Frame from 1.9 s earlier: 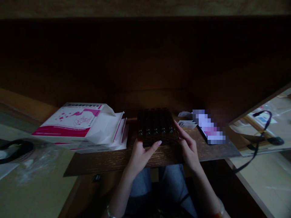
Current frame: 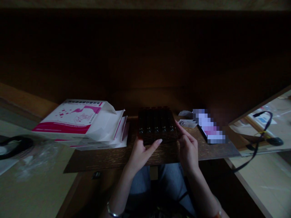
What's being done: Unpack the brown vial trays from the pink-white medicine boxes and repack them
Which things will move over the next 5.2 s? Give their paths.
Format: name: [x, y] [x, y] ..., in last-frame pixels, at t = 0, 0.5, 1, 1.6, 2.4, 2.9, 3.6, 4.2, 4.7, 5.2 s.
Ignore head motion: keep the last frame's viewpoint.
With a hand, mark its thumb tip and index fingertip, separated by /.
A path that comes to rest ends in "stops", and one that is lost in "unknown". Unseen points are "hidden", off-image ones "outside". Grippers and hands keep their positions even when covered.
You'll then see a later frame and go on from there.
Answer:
left hand: [160, 139]/[156, 128] [160, 139]/[155, 128] [160, 139]/[156, 129] [160, 139]/[155, 129] [160, 140]/[155, 129] [160, 139]/[155, 129] [160, 141]/[138, 117] [149, 134]/[147, 121] [157, 138]/[147, 119] [159, 133]/[145, 111]
right hand: [178, 136]/[176, 122] [177, 136]/[176, 123] [176, 135]/[176, 123] [175, 138]/[176, 123] [175, 138]/[175, 124] [175, 138]/[175, 124] [178, 141]/[183, 122] [172, 137]/[172, 124] [171, 140]/[174, 122] [171, 134]/[174, 117]

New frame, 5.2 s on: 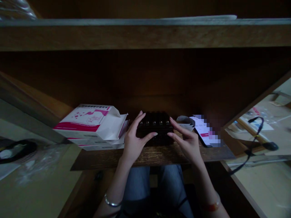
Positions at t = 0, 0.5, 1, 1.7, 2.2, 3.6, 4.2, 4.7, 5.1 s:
bunch of brown vial trays: [155, 122] [157, 120] [166, 126] [161, 111] [157, 119] [161, 126] [161, 116] [161, 119] [162, 119]
left hand: [157, 134]/[145, 114] [154, 131]/[150, 117] [158, 139]/[158, 127] [154, 121]/[144, 100] [155, 126]/[149, 116] [155, 131]/[165, 124] [162, 132]/[153, 113] [156, 126]/[151, 110] [147, 117]/[144, 97]
right hand: [168, 134]/[171, 120] [180, 123]/[175, 118] [178, 122]/[171, 122] [169, 120]/[172, 95] [164, 129]/[163, 112] [172, 117]/[167, 121] [164, 125]/[166, 112] [166, 140]/[176, 98] [173, 121]/[168, 107]

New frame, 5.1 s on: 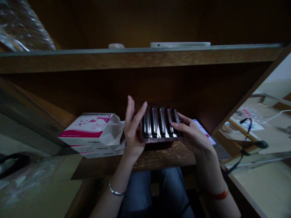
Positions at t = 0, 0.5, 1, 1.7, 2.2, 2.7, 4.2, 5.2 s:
bunch of brown vial trays: [160, 124] [159, 120] [158, 121] [148, 118] [148, 120] [155, 126] [160, 126] [175, 120]
folded white paper leaflet: hidden hidden hidden [182, 124] [182, 123] [181, 123] [171, 131] [188, 119]
left hand: [146, 121]/[144, 105] [154, 126]/[154, 118] [155, 125]/[153, 120] [146, 121]/[144, 118] [147, 124]/[143, 120] [154, 129]/[150, 124] [154, 127]/[154, 121] [105, 135]/[120, 115]
right hand: [169, 124]/[165, 112] [169, 125]/[174, 102] [169, 128]/[176, 102] [189, 126]/[185, 126] [188, 123]/[185, 125] [191, 117]/[190, 119] [157, 138]/[164, 122] [179, 121]/[178, 119]

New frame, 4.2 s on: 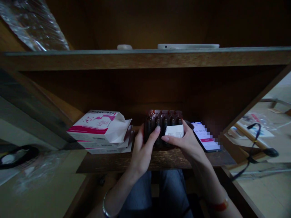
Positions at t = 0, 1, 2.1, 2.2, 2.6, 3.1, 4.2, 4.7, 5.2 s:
bunch of brown vial trays: [164, 126] [179, 121] [174, 123] [175, 123] [175, 126] [172, 128] [171, 124] stops
pink-white medicine box: [97, 125] [99, 128] [130, 125] [131, 125] [135, 128] [138, 130] [140, 129] [145, 129] [145, 129]
folded white paper leaflet: [174, 132] [192, 121] [179, 131] [179, 131] [180, 133] [174, 130] [172, 130] stops
left hand: [158, 127]/[158, 121] [110, 132]/[124, 114] [152, 132]/[159, 106] [152, 133]/[160, 107] [154, 136]/[162, 109] [158, 141]/[167, 112] [164, 138]/[167, 108] [170, 141]/[172, 108] [169, 141]/[174, 109]
right hand: [161, 138]/[168, 122] [183, 122]/[182, 120] [163, 130]/[180, 113] [161, 131]/[177, 114] [162, 135]/[175, 112] [160, 135]/[169, 116] [179, 133]/[182, 114] [182, 130]/[182, 125] [172, 135]/[175, 123]

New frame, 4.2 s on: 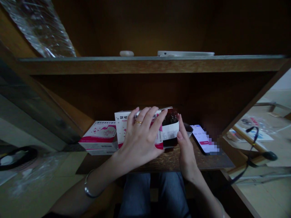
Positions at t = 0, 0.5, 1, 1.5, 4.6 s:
pink-white medicine box: [140, 130] [145, 130] [145, 130] [144, 128] [157, 116]
left hand: [163, 140]/[165, 111] [168, 142]/[170, 110] [167, 142]/[172, 111] [167, 138]/[167, 105] unknown
right hand: [178, 134]/[180, 116] [180, 132]/[181, 127] [171, 136]/[174, 125] [173, 142]/[167, 124] [163, 112]/[162, 107]

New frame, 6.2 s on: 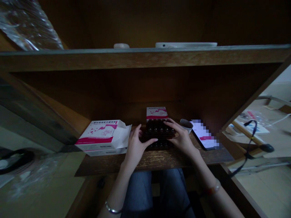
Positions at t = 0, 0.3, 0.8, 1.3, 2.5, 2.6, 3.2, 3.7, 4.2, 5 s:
bunch of brown vial trays: [160, 129] [163, 124] [159, 122] [159, 129] [165, 125] [165, 126] [170, 125] [160, 124] [164, 125] [176, 128]
left hand: [156, 138]/[143, 124] [157, 136]/[152, 117] [159, 131]/[151, 117] [160, 141]/[152, 124] [162, 137]/[156, 118] [162, 137]/[157, 118] [144, 128]/[150, 123] [158, 124]/[154, 118] [165, 138]/[156, 118] [160, 149]/[152, 110]
right hand: [166, 136]/[164, 123] [171, 132]/[168, 118] [172, 141]/[181, 110] [166, 140]/[166, 125] [174, 137]/[177, 117] [175, 137]/[177, 118] [185, 138]/[185, 121] [183, 123]/[178, 108] [178, 137]/[181, 112] [185, 137]/[194, 122]

